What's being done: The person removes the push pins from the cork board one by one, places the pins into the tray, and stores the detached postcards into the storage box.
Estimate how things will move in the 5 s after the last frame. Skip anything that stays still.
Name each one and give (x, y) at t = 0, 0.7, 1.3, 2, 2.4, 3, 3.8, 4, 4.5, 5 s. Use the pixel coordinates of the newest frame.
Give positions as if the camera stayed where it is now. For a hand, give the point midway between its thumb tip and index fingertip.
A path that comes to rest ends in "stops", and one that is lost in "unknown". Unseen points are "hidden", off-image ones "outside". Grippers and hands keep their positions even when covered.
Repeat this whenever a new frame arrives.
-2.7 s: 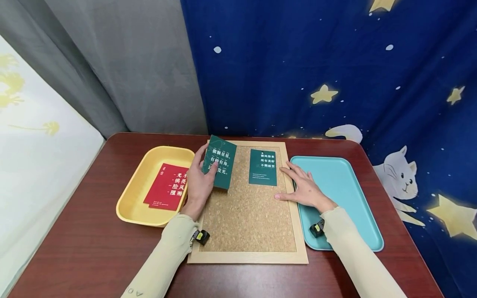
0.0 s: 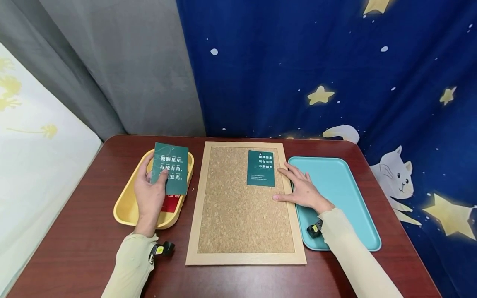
green postcard with large centered text (做颗星星): (170, 169) (162, 173) (168, 178) (170, 181) (170, 185) stops
left hand: (155, 161) (148, 165) (150, 170) (149, 173) (149, 174) (151, 173) (166, 167) (173, 165) (198, 167) (213, 173)

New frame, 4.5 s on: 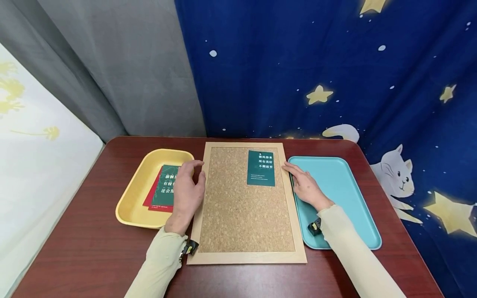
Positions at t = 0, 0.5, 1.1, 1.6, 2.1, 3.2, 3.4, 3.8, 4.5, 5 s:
left hand: (198, 167) (213, 172) (230, 175) (240, 176) (246, 177) (250, 179) stops
right hand: (284, 171) (288, 172) (287, 170) (283, 170) (281, 170) (277, 169) (277, 168) (275, 165) (271, 161) (268, 160)

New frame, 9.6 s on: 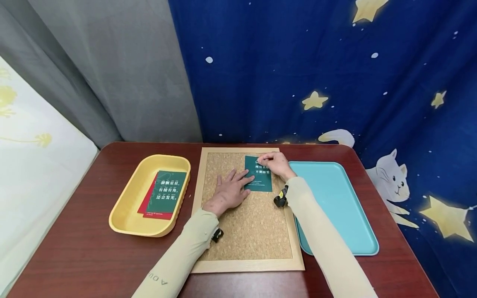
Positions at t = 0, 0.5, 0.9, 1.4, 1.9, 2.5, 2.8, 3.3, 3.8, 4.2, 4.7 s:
small silver push pin: (258, 160) (260, 160) (262, 160) (266, 161) (272, 164) (281, 169) (285, 171) (290, 174) (295, 176) (298, 178) (297, 182)
right hand: (254, 161) (256, 160) (258, 159) (262, 161) (268, 165) (279, 169) (282, 171) (287, 175) (291, 177) (295, 178) (296, 176)

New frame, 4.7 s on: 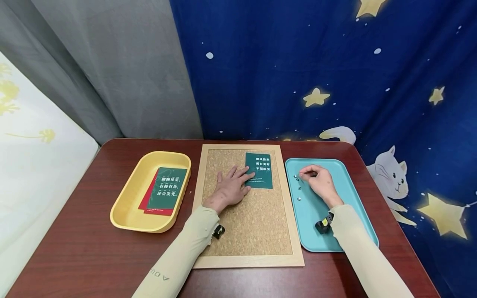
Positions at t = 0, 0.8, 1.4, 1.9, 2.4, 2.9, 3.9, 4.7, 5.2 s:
right hand: (297, 174) (284, 174) (274, 181) unknown

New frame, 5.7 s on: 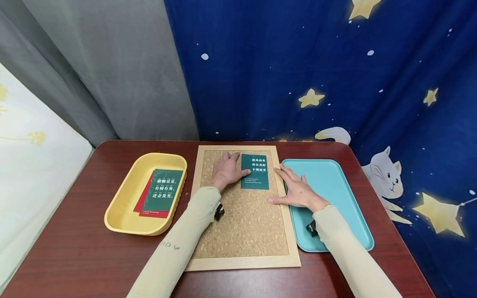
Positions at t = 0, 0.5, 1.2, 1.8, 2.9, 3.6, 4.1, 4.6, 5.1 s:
green postcard with right-aligned text (微风徐来): (254, 171) (254, 172) (254, 172) (253, 172) (255, 169) (254, 170) (250, 170) (246, 169) (243, 170)

